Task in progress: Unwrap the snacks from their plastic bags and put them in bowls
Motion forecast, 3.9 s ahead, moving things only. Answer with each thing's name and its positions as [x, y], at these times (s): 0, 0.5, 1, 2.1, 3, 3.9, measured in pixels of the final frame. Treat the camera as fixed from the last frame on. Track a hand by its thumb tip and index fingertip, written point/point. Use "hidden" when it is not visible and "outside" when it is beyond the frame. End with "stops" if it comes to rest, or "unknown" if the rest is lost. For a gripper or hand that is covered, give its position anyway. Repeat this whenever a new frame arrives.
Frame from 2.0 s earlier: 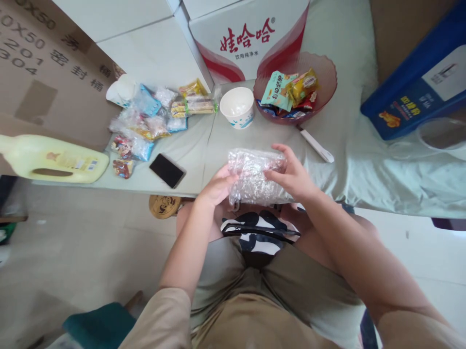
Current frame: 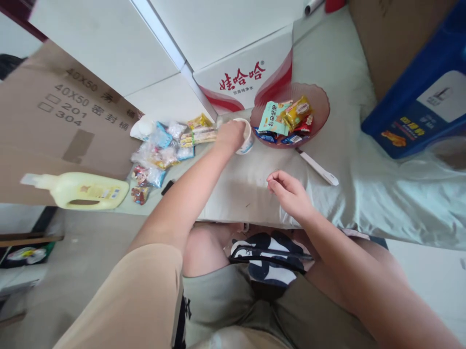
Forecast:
green-edged cracker packet: [199, 138] [210, 136] [226, 186] [261, 160] [232, 166] [256, 183]
clear plastic wrap: [205, 136] [213, 135] [231, 186] [265, 159] [236, 165] [252, 182]
white utility knife: [317, 168] [317, 168] [317, 168] [317, 168] [273, 177] [305, 164]
left hand: [238, 133]/[240, 132] [212, 143]/[208, 133] [217, 188]/[231, 179] [254, 172]/[245, 157] [240, 169]/[225, 156] [236, 174]/[227, 161]
right hand: [268, 182]/[268, 183] [265, 177]/[265, 183] [256, 197]/[250, 188] [276, 167]/[282, 157] [277, 180]/[272, 182] [276, 183]/[268, 173]

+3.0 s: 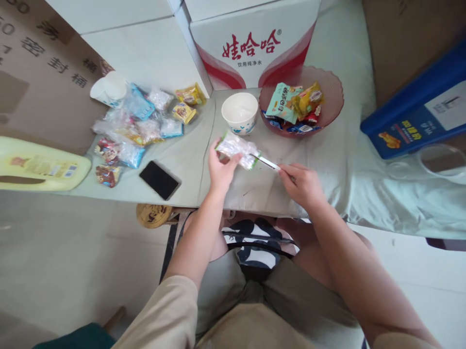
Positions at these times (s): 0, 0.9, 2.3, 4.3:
green-edged cracker packet: [237, 150] [262, 171] [263, 177] hidden
clear plastic wrap: [239, 150] [255, 170] [262, 179] [269, 183]
white utility knife: [275, 167] [308, 156] stops
left hand: [243, 155]/[224, 138] [235, 160]/[225, 145] [243, 188]/[243, 192] [239, 166]/[243, 164]
right hand: [281, 170]/[274, 172] [278, 173]/[271, 162] [279, 191]/[284, 196] unknown

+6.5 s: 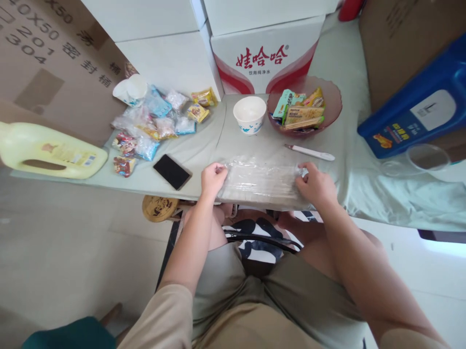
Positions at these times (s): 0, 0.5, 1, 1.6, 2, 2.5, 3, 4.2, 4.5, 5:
clear plastic wrap: [261, 180] [266, 192] [277, 181] [268, 161] [264, 174] [269, 169] [270, 169] [267, 176] [268, 165] [271, 158]
left hand: [226, 170]/[225, 171] [235, 187]/[233, 186] [262, 149]/[259, 143] [261, 155]/[255, 154] [258, 167]/[256, 165] [259, 161]/[255, 158] [258, 157]/[252, 155] [253, 144]/[253, 158] [260, 159]/[255, 155] [266, 160]/[263, 156]
right hand: [300, 177]/[298, 168] [291, 197]/[283, 173] [274, 181]/[281, 185] [291, 149]/[294, 156] [286, 152]/[292, 150] [287, 150]/[290, 155] [294, 146]/[287, 155] [293, 150]/[284, 163] [283, 157]/[290, 151] [276, 161]/[285, 146]

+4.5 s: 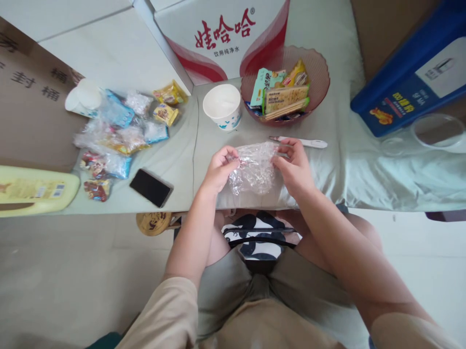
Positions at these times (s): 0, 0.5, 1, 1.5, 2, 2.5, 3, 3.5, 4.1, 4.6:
left hand: [242, 163]/[236, 158] [249, 165]/[246, 158] [247, 173]/[248, 168] [231, 154]/[234, 162] [242, 168]/[237, 161] [239, 159]/[233, 155] [258, 163]/[260, 156] [258, 163]/[250, 157] unknown
right hand: [268, 157]/[276, 147] [260, 164]/[268, 143] [255, 169]/[257, 171] [282, 147]/[273, 164] [263, 165]/[268, 151] [268, 161]/[271, 156] [254, 166]/[260, 157] [258, 168]/[262, 164] [261, 160]/[259, 161] [256, 164]/[253, 165]

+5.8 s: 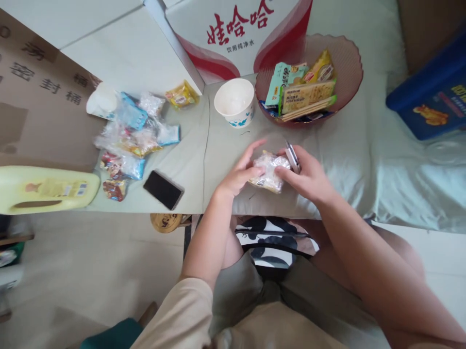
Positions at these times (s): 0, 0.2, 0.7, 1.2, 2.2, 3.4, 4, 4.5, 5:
white utility knife: [293, 157] [310, 149] [284, 160] [321, 153] stops
yellow snack packet with black stripe: [268, 172] [277, 155] [263, 157] [257, 154] [265, 165] [271, 164] [277, 159] [281, 164] [309, 126]
clear plastic wrap: [270, 170] [280, 155] [269, 156] [255, 151] [260, 165] [269, 192] [274, 164] [235, 167] [220, 164]
left hand: [266, 169]/[265, 142] [270, 168]/[262, 142] [255, 150]/[254, 139] [262, 157]/[248, 142] [227, 153]/[221, 156] [266, 182]/[259, 169] [262, 180]/[256, 180] [210, 155]/[205, 158] [202, 157]/[200, 158]
right hand: [278, 166]/[281, 158] [282, 158]/[288, 155] [290, 163]/[277, 156] [297, 161]/[290, 148] [310, 155]/[301, 155] [281, 182]/[283, 179] [276, 168]/[284, 161] [282, 167]/[273, 165] unknown

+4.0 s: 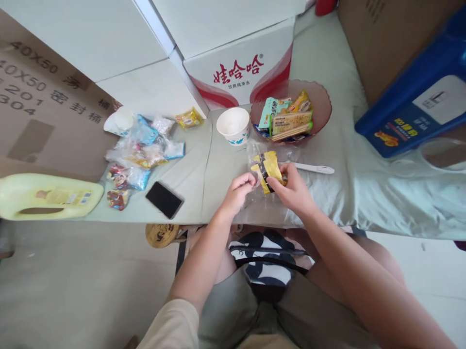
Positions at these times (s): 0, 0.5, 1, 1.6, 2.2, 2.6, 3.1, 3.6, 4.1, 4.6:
yellow snack packet with black stripe: [268, 171] [273, 175] [294, 144] [318, 110] stops
clear plastic wrap: [265, 174] [236, 176] [225, 173] [226, 186] [265, 185] [271, 189] [269, 193] [273, 230] [259, 209] [261, 189]
left hand: [255, 188]/[251, 189] [212, 166]/[207, 169] [204, 167]/[202, 168] [204, 160]/[207, 170] [233, 164]/[225, 167] [225, 162]/[222, 161] [229, 174]/[227, 173] [241, 175]/[237, 177] [219, 158]/[249, 164] [258, 184]/[260, 178]
right hand: [267, 178]/[275, 172] [273, 177]/[265, 176] unknown

